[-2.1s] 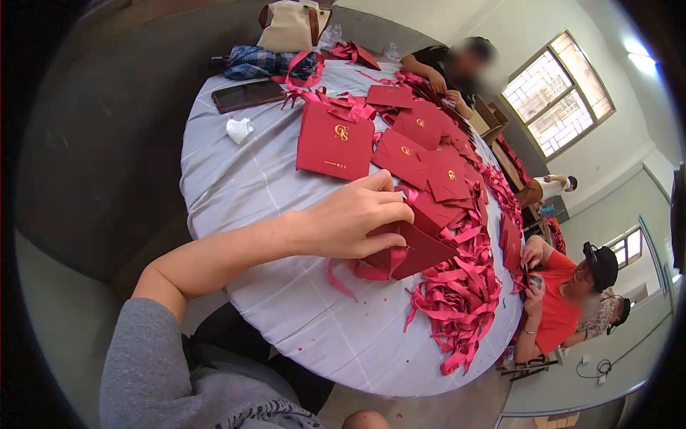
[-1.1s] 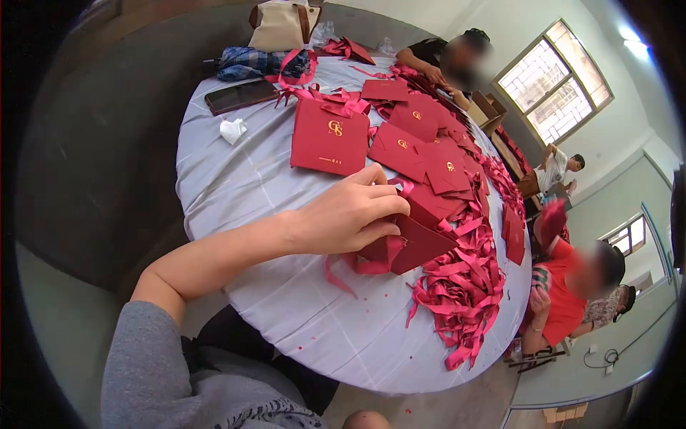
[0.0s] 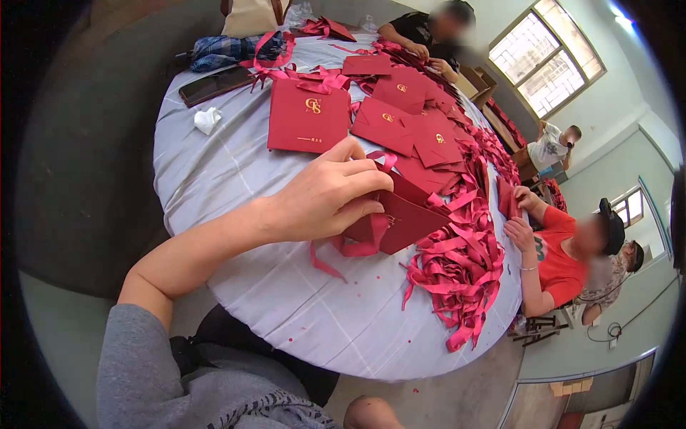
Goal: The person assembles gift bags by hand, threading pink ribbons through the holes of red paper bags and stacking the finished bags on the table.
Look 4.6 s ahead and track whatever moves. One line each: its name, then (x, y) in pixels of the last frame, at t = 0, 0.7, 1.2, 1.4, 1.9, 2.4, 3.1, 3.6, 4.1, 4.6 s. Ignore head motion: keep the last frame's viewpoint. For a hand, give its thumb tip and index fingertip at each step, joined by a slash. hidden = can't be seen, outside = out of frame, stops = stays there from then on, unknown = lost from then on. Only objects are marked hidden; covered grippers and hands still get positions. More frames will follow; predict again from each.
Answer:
red paper gift bag with gold logo: (403, 221) (401, 219) (391, 222) (396, 220) (399, 220) (398, 215) (387, 210) (397, 217) (400, 226) (399, 198)
pink ribbon: (354, 249) (354, 249) (347, 250) (347, 250) (350, 248) (388, 171) (391, 151) (362, 224) (392, 159) (364, 224)
left hand: (377, 209)/(389, 191) (373, 205)/(388, 193) (367, 205)/(381, 195) (367, 208)/(387, 199) (375, 209)/(391, 192) (378, 214)/(389, 198) (373, 194)/(390, 180) (375, 197)/(395, 190) (373, 206)/(396, 198) (374, 184)/(387, 173)
right hand: (453, 342)/(461, 341) (456, 262)/(467, 250) (390, 175)/(391, 184) (386, 178)/(387, 191) (386, 186)/(387, 187) (404, 159)/(405, 161) (438, 170)/(441, 172) (423, 190)/(428, 191) (402, 154)/(409, 150) (402, 204)/(407, 217)

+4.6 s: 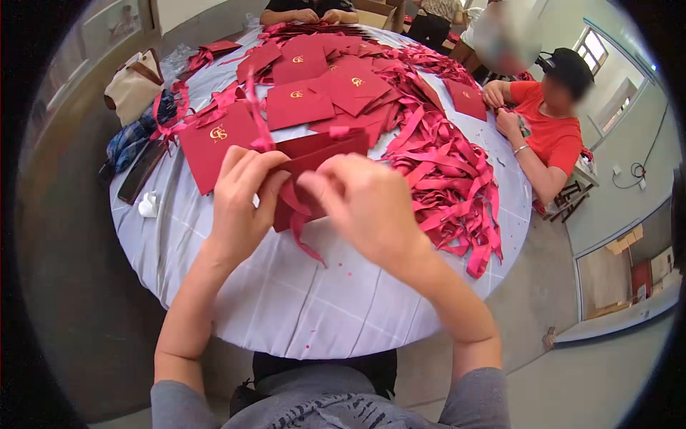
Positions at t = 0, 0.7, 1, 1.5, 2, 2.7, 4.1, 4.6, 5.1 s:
red paper gift bag with gold logo: (311, 172) (323, 169) (317, 182) (317, 183) (311, 185) (325, 206) (346, 209) (349, 208) (360, 208)
pink ribbon: (298, 214) (332, 204) (337, 174) (373, 137) (355, 152) (335, 198) (366, 208) (364, 222) (384, 213)
left hand: (281, 175)/(283, 159) (290, 164)/(299, 149) (284, 155)/(294, 138) (316, 141)/(317, 131) (311, 139)/(316, 124) (334, 159)/(339, 144) (354, 173)/(373, 156) (338, 183)/(347, 168) (349, 189)/(351, 177)
right hand: (309, 179)/(329, 185) (332, 182)/(321, 189) (377, 194)/(373, 196) (430, 133)/(420, 124) (449, 124)/(426, 122) (353, 166)/(353, 177) (368, 164)/(367, 182) (369, 179)/(372, 163) (364, 175)/(365, 170)

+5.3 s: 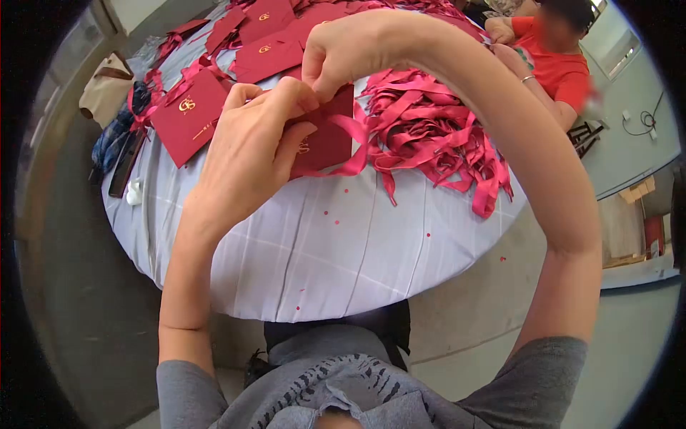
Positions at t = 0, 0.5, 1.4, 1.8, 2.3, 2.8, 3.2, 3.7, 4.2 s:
red paper gift bag with gold logo: (324, 139) (328, 140) (328, 131) (328, 128) (326, 133) (326, 137) (290, 149) (293, 175) (304, 180)
pink ribbon: (356, 148) (333, 59) (320, 58) (328, 59) (333, 55) (343, 62) (314, 68) (307, 96) (319, 85)
left hand: (305, 124)/(306, 107) (311, 133)/(310, 118) (313, 128)/(307, 117) (315, 132)/(306, 120) (317, 127)/(303, 124) (325, 132)/(303, 133) (299, 111)/(280, 113) (305, 119)/(296, 116) (314, 130)/(300, 129)
right hand: (320, 100)/(330, 93) outside/(325, 6) (314, 78)/(305, 71) (329, 43)/(339, 13) (349, 19)/(353, 3) (360, 9)/(360, 15) (371, 20)/(319, 76) (316, 76)/(308, 112) (313, 101)/(326, 112)

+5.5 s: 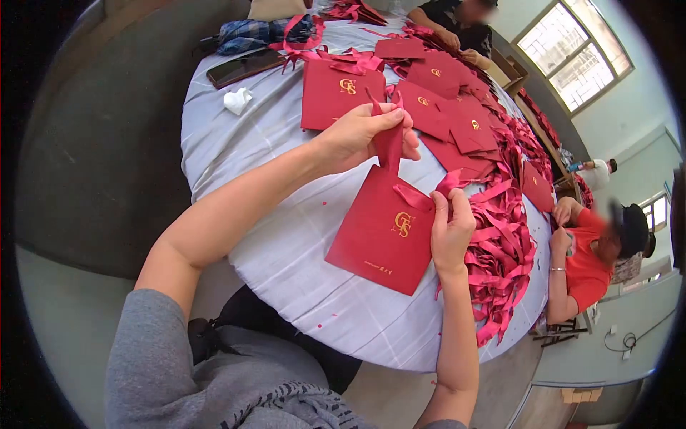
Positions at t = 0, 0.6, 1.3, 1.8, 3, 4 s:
red paper gift bag with gold logo: (388, 234) (387, 232) (394, 235) (396, 237) (348, 127) (350, 121)
pink ribbon: (412, 196) (410, 196) (423, 199) (428, 204) (350, 97) (349, 96)
stack of red gift bags with ribbon handles: (341, 94) (341, 94) (341, 94) (341, 94) (341, 94) (358, 129)
left hand: (402, 109)/(407, 125) (401, 114)/(404, 124) (427, 166)/(417, 158) (420, 206)/(424, 177) (339, 90)/(336, 83) (342, 97)/(336, 87)
right hand: (437, 194)/(443, 200) (440, 193)/(443, 196) (458, 189)/(455, 207) (461, 190)/(457, 206) (447, 194)/(447, 184) (438, 198)/(440, 186)

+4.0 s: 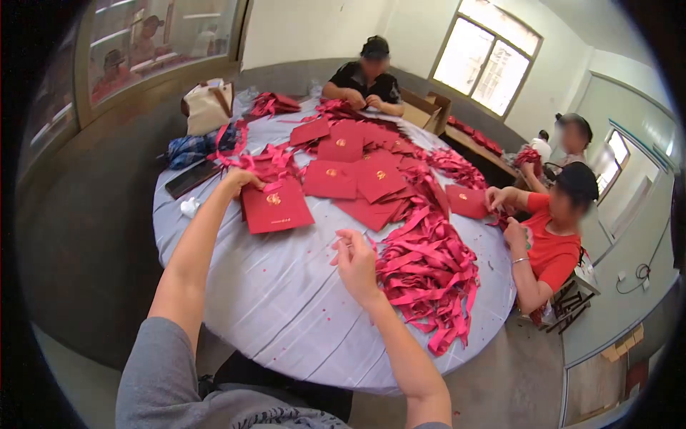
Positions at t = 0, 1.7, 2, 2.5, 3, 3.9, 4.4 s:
red paper gift bag with gold logo: (277, 206) (319, 199) (309, 218) (280, 223) (285, 138) (259, 141) (261, 141)
stack of red gift bags with ribbon handles: (277, 211) (314, 214) (305, 232) (281, 230) (287, 144) (257, 144) (261, 145)
left hand: (265, 189)/(261, 181) (270, 242)/(277, 213) (277, 270)/(275, 222) (266, 220)/(277, 226) (269, 134)/(274, 139) (250, 141)/(236, 137) (333, 190)/(324, 154)
right hand: (341, 243)/(340, 234) (336, 240)/(357, 212) (309, 268)/(317, 240) (342, 237)/(320, 241) (315, 262)/(314, 254) stops

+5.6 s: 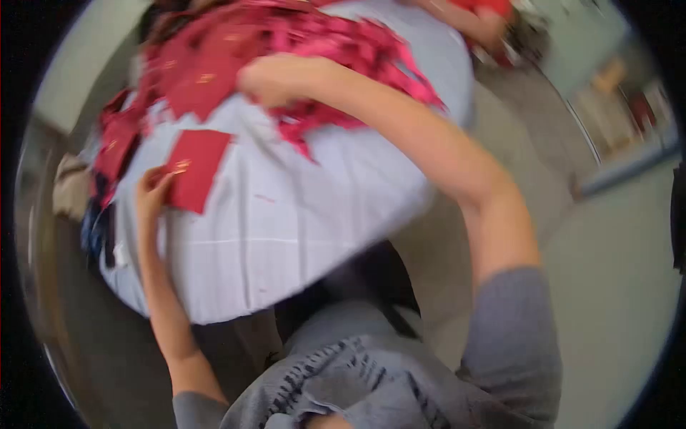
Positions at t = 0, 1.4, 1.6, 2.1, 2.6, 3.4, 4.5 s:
red paper gift bag with gold logo: (196, 169) (171, 168) (168, 171) (170, 168) (190, 150) (196, 163) (177, 183)
pink ribbon: hidden hidden hidden hidden hidden (195, 139) (183, 150)
left hand: (169, 174)/(165, 168) (154, 166)/(149, 145) (155, 166)/(144, 150) (146, 172)/(146, 160) (158, 150)/(162, 147) (165, 154)/(174, 149) (162, 175)/(157, 157)
right hand: (265, 100)/(257, 96) (171, 133)/(171, 125) (177, 134)/(166, 126) (173, 129)/(167, 125) (178, 103)/(176, 108) (184, 143)/(177, 136) (172, 159)/(164, 140)

